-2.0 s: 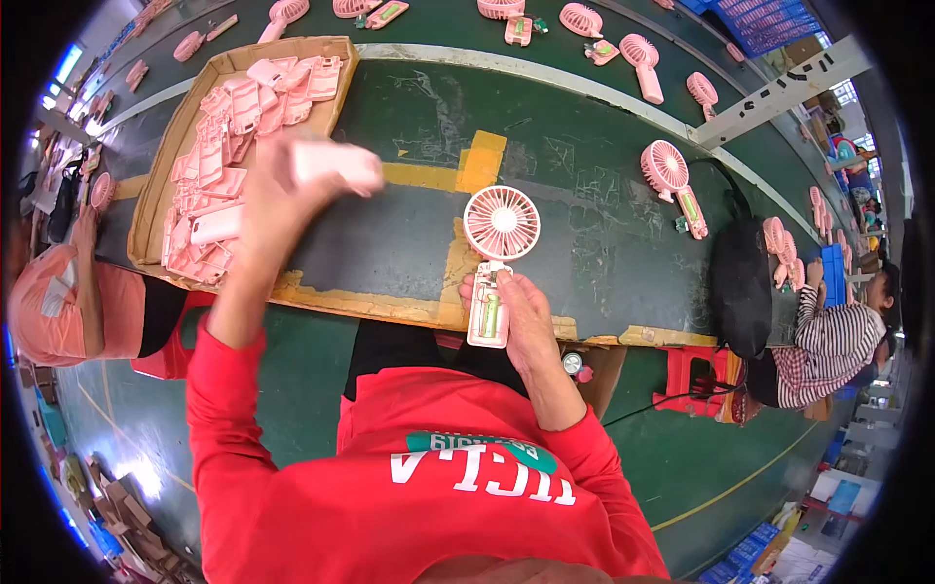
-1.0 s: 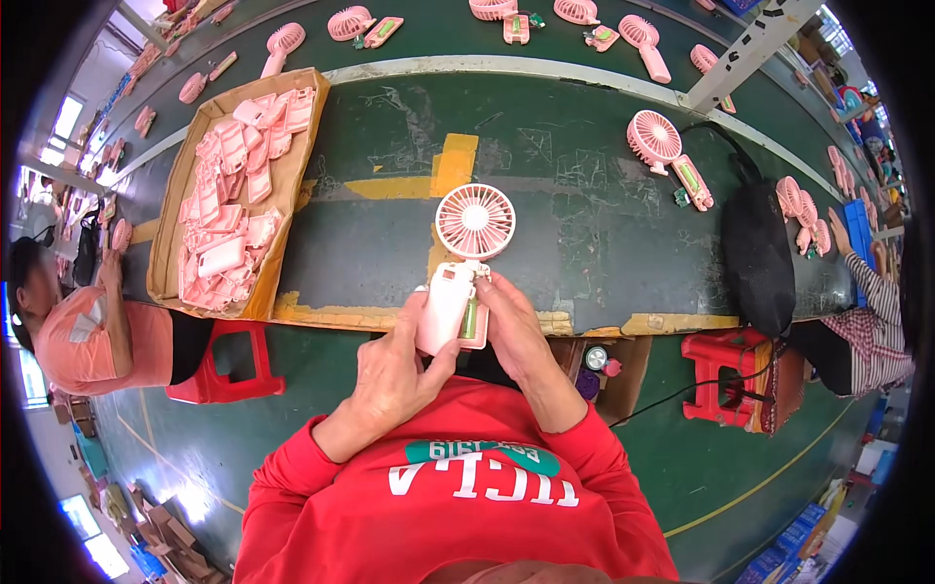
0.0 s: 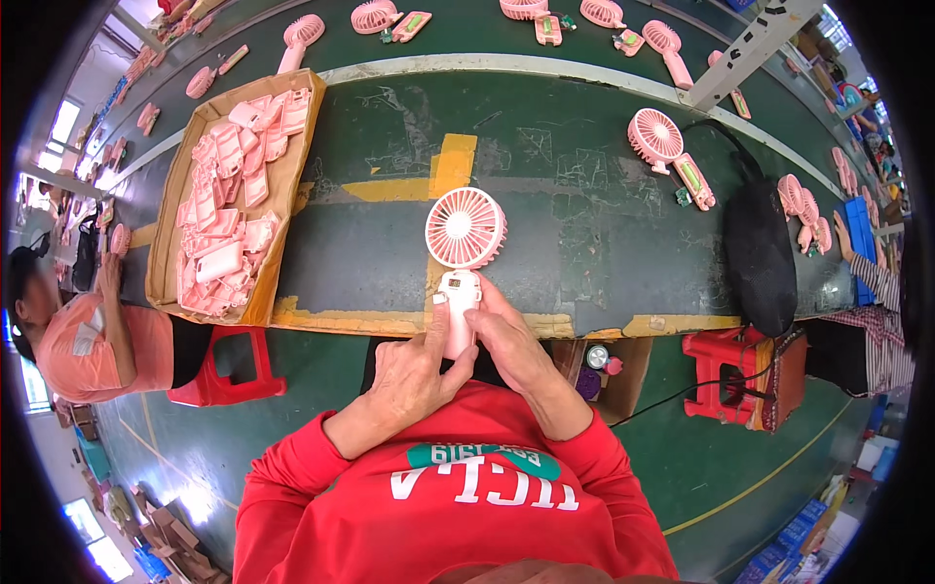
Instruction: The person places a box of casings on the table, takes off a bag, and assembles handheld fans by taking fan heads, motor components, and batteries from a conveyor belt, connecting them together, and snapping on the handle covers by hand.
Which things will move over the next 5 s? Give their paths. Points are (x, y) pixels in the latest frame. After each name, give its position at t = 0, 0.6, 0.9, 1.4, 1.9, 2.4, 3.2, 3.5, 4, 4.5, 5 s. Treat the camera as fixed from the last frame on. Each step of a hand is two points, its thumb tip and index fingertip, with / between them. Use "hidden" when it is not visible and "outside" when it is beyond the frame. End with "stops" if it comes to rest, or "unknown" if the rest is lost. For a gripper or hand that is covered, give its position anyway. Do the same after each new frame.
pink handheld fan: (463, 260) (462, 275) (454, 292) (454, 302) (483, 224) outside outside stops
pink handle cover: (459, 311) (460, 319) (458, 332) (462, 340) (479, 281) outside (579, 25) stops
pink handheld fan: (384, 19) (384, 19) (384, 19) (384, 19) (384, 19) (384, 19) outside outside (518, 135) (478, 214) (349, 271)
pink handheld fan: (532, 13) (532, 13) (532, 13) (532, 13) (532, 13) (532, 13) (629, 39) (682, 97) (703, 155) stops
left hand: (464, 351)/(438, 302) (472, 341)/(461, 325) (477, 344)/(475, 344) (479, 355)/(471, 348) (481, 303)/(482, 315) (413, 48)/(396, 39) (499, 6)/outside (591, 39)/(552, 12) (530, 178)/(502, 120) (496, 237)/(480, 179) (369, 242)/(365, 212)
right hand: (470, 314)/(456, 271) (482, 300)/(471, 275) (487, 312)/(477, 280) (483, 317)/(481, 289) (499, 257)/(500, 233) (547, 53)/(557, 31) (663, 76)/(670, 79) (710, 140)/(713, 140) (635, 211)/(655, 177) (555, 225)/(565, 204) (516, 270)/(507, 267)

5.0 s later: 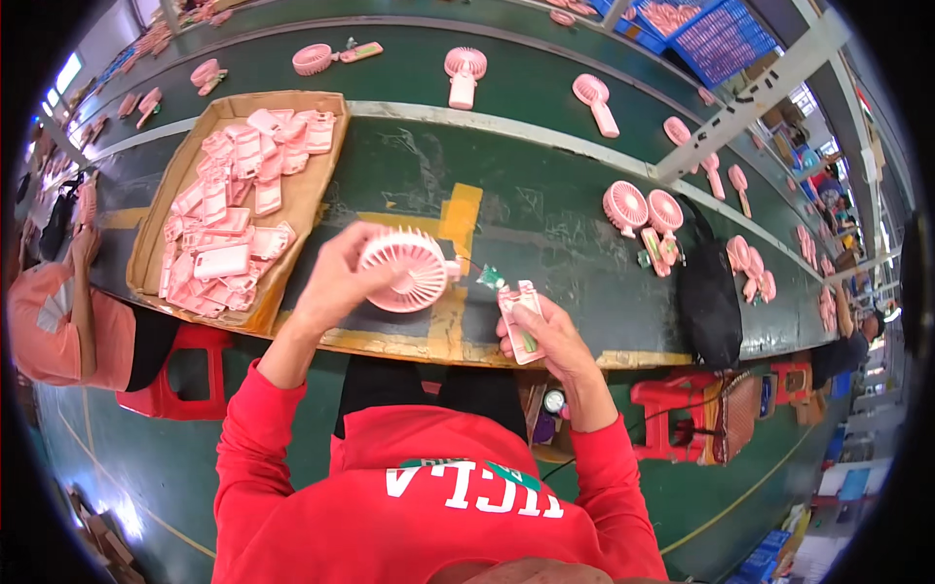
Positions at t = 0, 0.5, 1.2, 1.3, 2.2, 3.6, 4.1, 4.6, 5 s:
pink handheld fan: (431, 277) (465, 324) (478, 292) (474, 294) (482, 296) (481, 295) (486, 298) (490, 292) (488, 280)
left hand: (401, 266)/(394, 239) (463, 291)/(461, 248) (494, 338)/(487, 324) (487, 333)/(479, 321) (456, 320)/(451, 320) (463, 348)/(482, 326) (453, 339)/(470, 325) (474, 348)/(474, 342) (336, 137)/(338, 135)
right hand: (516, 308)/(505, 306) (473, 358)/(463, 358) (480, 335)/(470, 341) (477, 333)/(469, 342) (494, 309)/(468, 319) (477, 338)/(468, 319) (487, 314)/(469, 318) (494, 316)/(482, 312) (491, 308)/(474, 306)

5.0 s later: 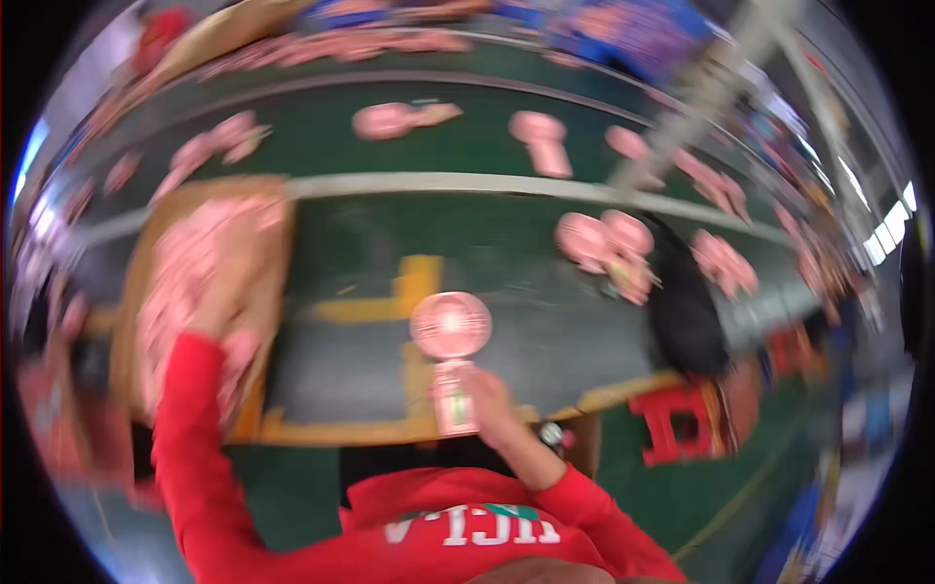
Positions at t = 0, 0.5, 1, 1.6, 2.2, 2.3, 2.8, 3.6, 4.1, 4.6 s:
pink handheld fan: (453, 352) (487, 357) (474, 357) (471, 362) (489, 354) (488, 353) (480, 356) (460, 378) (468, 389) (470, 320)
pink handle cover: hidden hidden (431, 360) (446, 399) (485, 392) (486, 391) (478, 394) (449, 420) (452, 433) (437, 346)
left hand: (278, 226)/(279, 222) (235, 203)/(227, 205) (372, 368)/(372, 354) (420, 427)/(386, 396) (451, 430)/(421, 387) (451, 430)/(421, 387) (450, 436)/(423, 391) (454, 424)/(450, 432) (464, 438)/(451, 435) (431, 349)/(429, 344)
right hand: (463, 374)/(447, 374) (446, 366)/(430, 372) (448, 369)/(435, 372) (462, 382)/(440, 370) (462, 404)/(436, 370) (460, 404)/(435, 369) (452, 395)/(436, 372) (465, 400)/(445, 378) (467, 410)/(454, 383) (467, 334)/(444, 327)

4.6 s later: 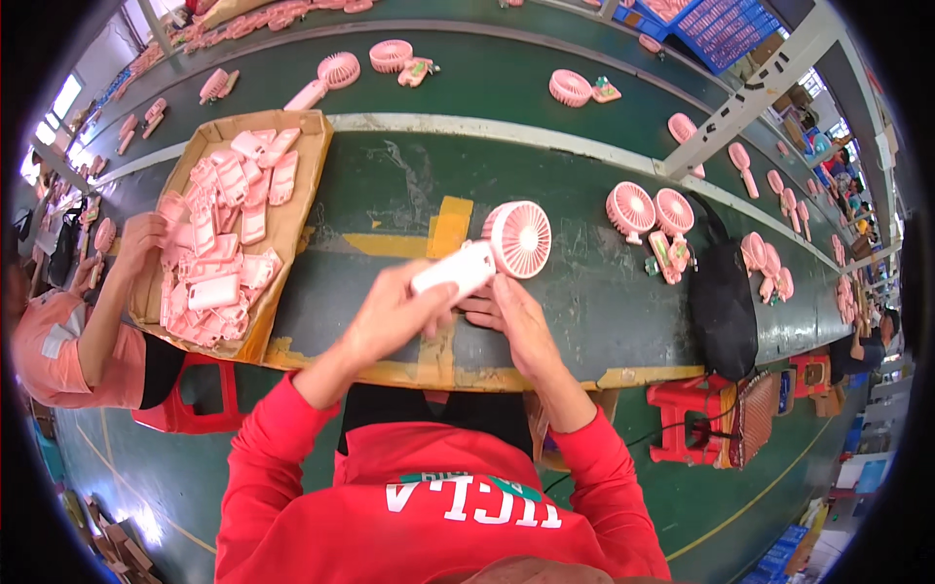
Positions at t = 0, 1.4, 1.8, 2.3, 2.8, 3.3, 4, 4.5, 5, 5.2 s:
pink handheld fan: (494, 253) (548, 101) stops
pink handle cover: (454, 274) (533, 117) stops
pink handheld fan: (399, 60) (489, 147) (507, 263) (470, 278) (392, 282) (427, 332) (462, 318) stops
left hand: (455, 291)/(454, 286) (459, 205)/(462, 187) (467, 316)/(460, 292) (481, 278)/(467, 248) (388, 251)/(389, 230) (447, 305)/(434, 272) (443, 301)/(405, 261) (459, 341)/(462, 332) (448, 339)/(445, 334) (452, 339)/(448, 337)
right hand: (495, 282)/(474, 273) (518, 250)/(517, 237) (501, 333)/(512, 312) (484, 348)/(512, 315) (465, 355)/(480, 351) (463, 354)/(451, 355) (472, 336)/(461, 338) (480, 325)/(466, 330) (499, 317)/(467, 331) (495, 318)/(468, 330)

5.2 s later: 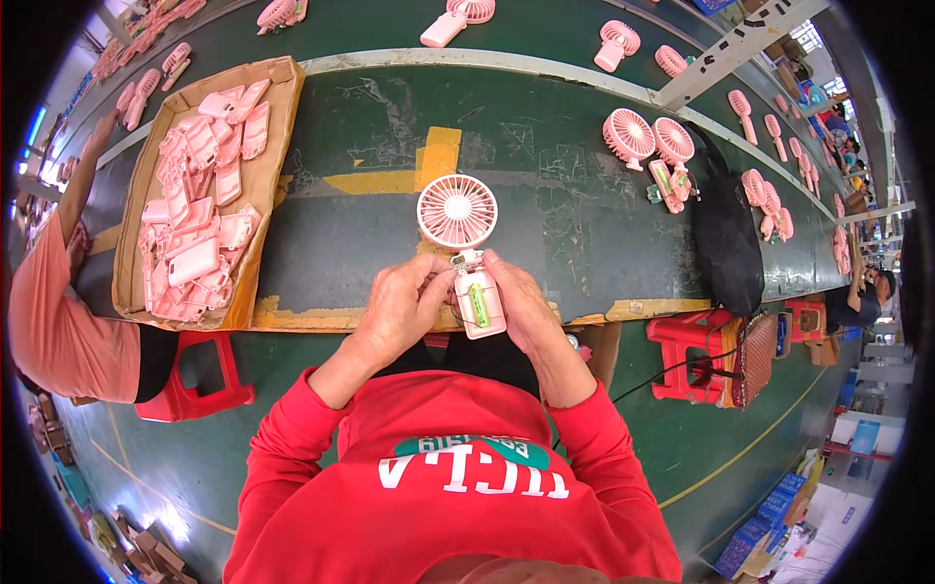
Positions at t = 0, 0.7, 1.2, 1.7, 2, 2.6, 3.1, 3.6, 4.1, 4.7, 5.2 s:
left hand: (447, 276)/(443, 275) (447, 274)/(444, 272) (449, 299)/(467, 264) (459, 314)/(471, 279) (459, 317)/(471, 285) (471, 284)/(470, 274) (474, 289)/(475, 277) (444, 266)/(452, 244) (450, 299)/(447, 290) (458, 294)/(452, 292) (463, 284)/(459, 276)
right hand: (491, 250)/(464, 265) (485, 263)/(462, 266) (477, 277)/(459, 268) (469, 291)/(460, 271) (467, 289)/(458, 269) unknown

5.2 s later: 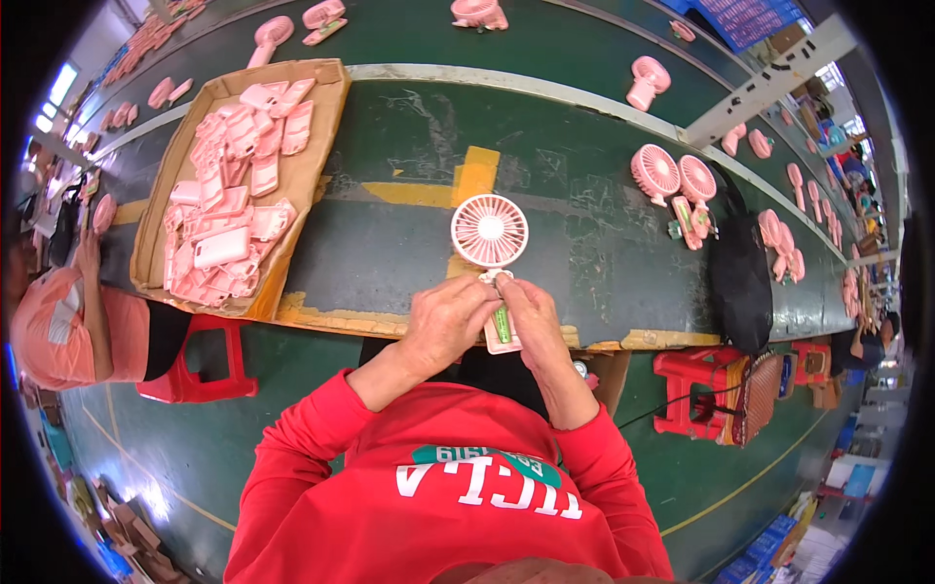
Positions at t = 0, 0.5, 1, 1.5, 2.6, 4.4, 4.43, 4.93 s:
pink handheld fan: (494, 263) (514, 264) (502, 263) (501, 264) (489, 261) (537, 278) (533, 277) (523, 253)
pink handle cover: hidden hidden hidden (440, 292) (482, 310) (503, 325) (501, 325) (499, 301)
left hand: (493, 304)/(491, 295) (415, 267)/(419, 247) (261, 205)/(260, 193) (433, 288)/(424, 250) (489, 343)/(464, 288) (506, 351)/(494, 323) (504, 347)/(492, 322) (504, 325)/(499, 317)
right hand: (503, 276)/(488, 285) (523, 280)/(505, 284) (511, 275)/(487, 281) (509, 289)/(489, 283) (500, 322)/(479, 282) (519, 317)/(512, 284) (516, 315)/(508, 283) (509, 281)/(498, 264)

